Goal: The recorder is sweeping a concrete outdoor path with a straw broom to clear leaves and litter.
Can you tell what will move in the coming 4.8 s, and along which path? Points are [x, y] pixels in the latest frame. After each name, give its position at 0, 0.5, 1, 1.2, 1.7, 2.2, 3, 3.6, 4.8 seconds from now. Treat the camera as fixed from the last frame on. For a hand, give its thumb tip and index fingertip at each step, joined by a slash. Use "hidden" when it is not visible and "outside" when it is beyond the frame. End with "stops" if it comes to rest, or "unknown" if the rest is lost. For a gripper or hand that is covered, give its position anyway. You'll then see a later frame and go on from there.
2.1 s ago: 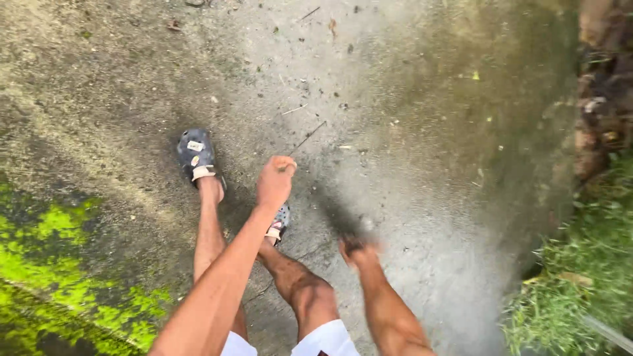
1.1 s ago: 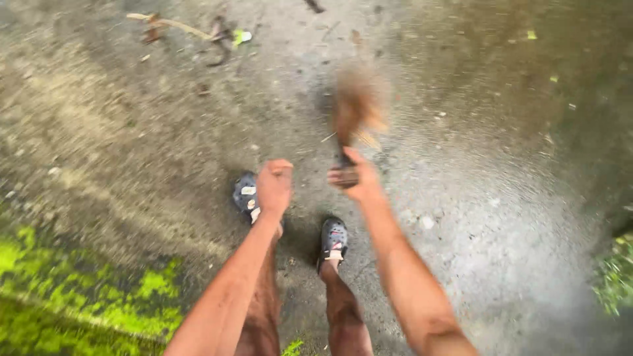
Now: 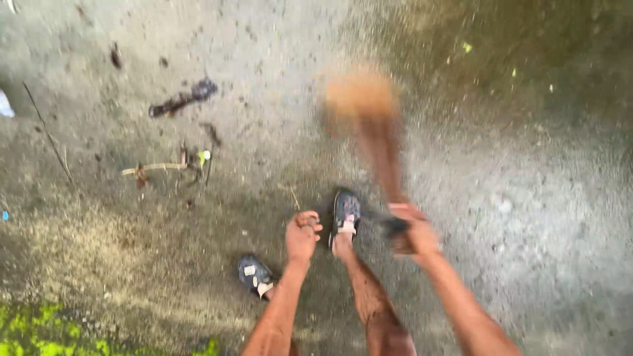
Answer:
straw hand broom: [376, 148] [448, 70] [473, 34] [490, 61] outside outside outside outside outside
left hand: [311, 219]/[315, 215] [351, 135]/[359, 131] [330, 49]/[329, 48] [319, 17]/[321, 18] outside outside outside outside outside
right hand: [399, 208]/[395, 208] [446, 106]/[441, 110] [465, 81]/[460, 81] [477, 45]/[466, 48] outside outside outside outside outside

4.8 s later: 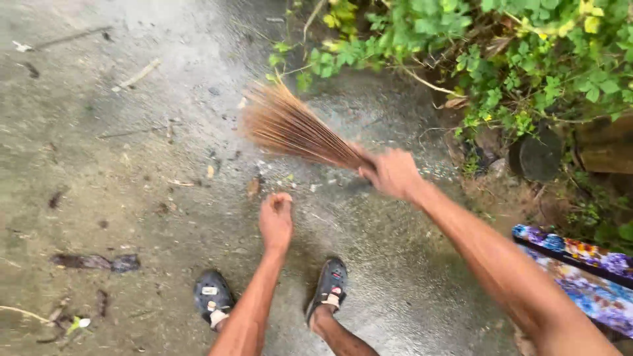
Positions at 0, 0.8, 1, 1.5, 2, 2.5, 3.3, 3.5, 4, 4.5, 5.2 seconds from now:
straw hand broom: [302, 135] [274, 76] [201, 111] [299, 69] [255, 32] [261, 189] [252, 182] [390, 200] [287, 195] [181, 184] [116, 165]
left hand: [287, 198]/[288, 197] [237, 194]/[238, 194] [229, 175]/[230, 178] [208, 142]/[206, 141] [161, 85]/[142, 73] [164, 122]/[168, 120] [214, 173]/[223, 163] [190, 171]/[203, 161] [179, 175]/[197, 169] [146, 180]/[159, 177] [115, 211]/[126, 205]
right hand: [363, 167]/[361, 145] [302, 111]/[314, 113] [267, 148]/[263, 122] [322, 107]/[329, 90] [279, 83]/[286, 66] [293, 281]/[312, 251] [284, 244]/[284, 240] [376, 251]/[381, 252] [314, 258]/[320, 251] [199, 235]/[190, 246] [164, 207]/[162, 225]

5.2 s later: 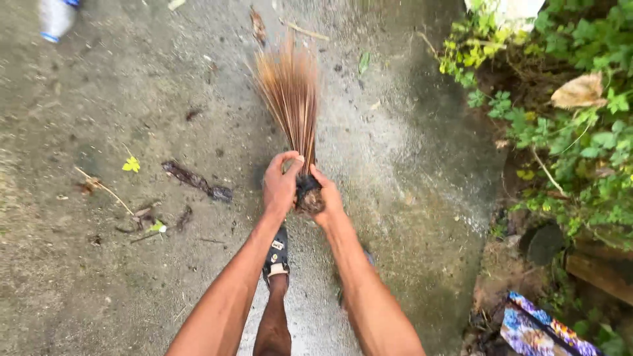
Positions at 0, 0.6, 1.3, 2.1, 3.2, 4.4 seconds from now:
straw hand broom: [295, 114] [379, 132] [378, 122] [294, 273] [354, 172] [313, 120]
left hand: [300, 159]/[299, 156] [365, 137]/[357, 136] [371, 93]/[367, 94] [250, 217]/[244, 213] [315, 309]/[317, 298] [322, 252]/[321, 244]
right hand: [318, 168]/[307, 181] [378, 150]/[366, 154] [374, 146]/[364, 148] [350, 258]/[351, 256] [393, 207]/[390, 204] [380, 138]/[372, 141]

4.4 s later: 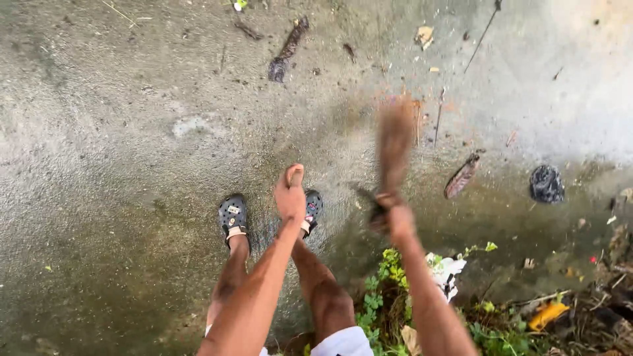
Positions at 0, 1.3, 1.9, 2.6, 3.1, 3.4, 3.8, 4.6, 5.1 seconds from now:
straw hand broom: [393, 153] [337, 79] [281, 128] [412, 128] [197, 45] outside outside outside outside
left hand: [302, 170]/[301, 170] [226, 76]/[227, 76] [234, 69]/[236, 74] [236, 62]/[236, 65] outside [210, 1]/[214, 3] outside outside outside
right hand: [386, 205]/[379, 200] [323, 148]/[330, 145] [307, 178]/[309, 165] [358, 156]/[382, 156] [246, 105]/[254, 107] [335, 44]/[331, 48] outside outside outside

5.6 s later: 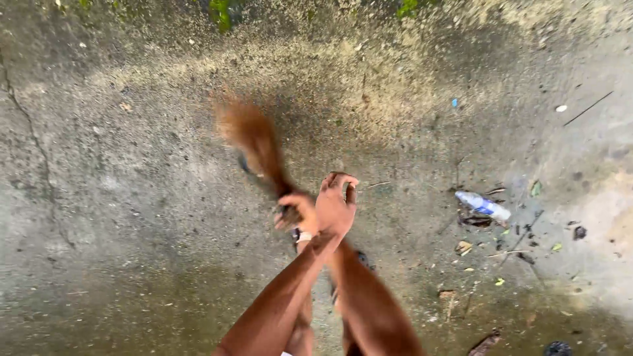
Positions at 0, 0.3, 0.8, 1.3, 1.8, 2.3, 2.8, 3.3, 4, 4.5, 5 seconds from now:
straw hand broom: [260, 150] [427, 160] [289, 117] [560, 133] [478, 119] [451, 3] [632, 115] [552, 64] [586, 220] [362, 202] [572, 224]
plastic bottle with blue label: [483, 206] [483, 206] [483, 206] [483, 206] [483, 206] [483, 206] [483, 206] [483, 206] [483, 206] [483, 206] [537, 224]
left hand: [350, 189]/[352, 183] [328, 185]/[331, 181] [369, 137]/[375, 133] [411, 106]/[413, 85] [496, 78]/[505, 54] [598, 1]/outside outside outside [607, 175]/[595, 174] [477, 204]/[473, 189] [604, 242]/[585, 228]
right hand: [302, 207]/[293, 202] [421, 186]/[416, 188] [351, 159]/[345, 154] [518, 161]/[509, 160] [499, 161]/[492, 158] [476, 81]/[462, 79] [592, 131]/[582, 127] [534, 105]/[526, 101] [558, 185]/[545, 199] [368, 179]/[354, 181] [554, 195]/[542, 192]

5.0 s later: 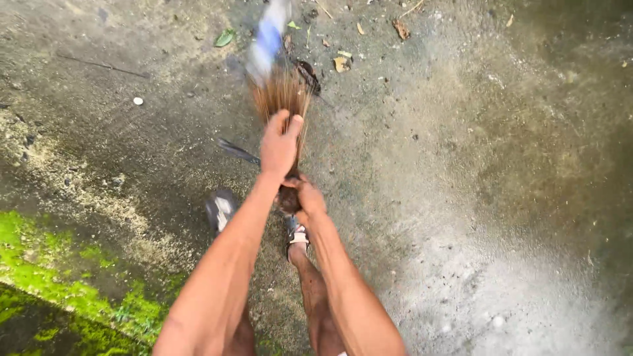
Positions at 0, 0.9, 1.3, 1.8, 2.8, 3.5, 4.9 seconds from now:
straw hand broom: [283, 111] outside [364, 165] outside [485, 66] outside outside
left hand: [297, 121]/[284, 115] [173, 51]/[166, 52] [216, 33]/[212, 41] outside outside outside outside
right hand: [288, 186]/[285, 178] [193, 46]/[207, 40] [337, 168]/[337, 170] [316, 88]/[337, 65] [428, 89]/[433, 95] outside outside

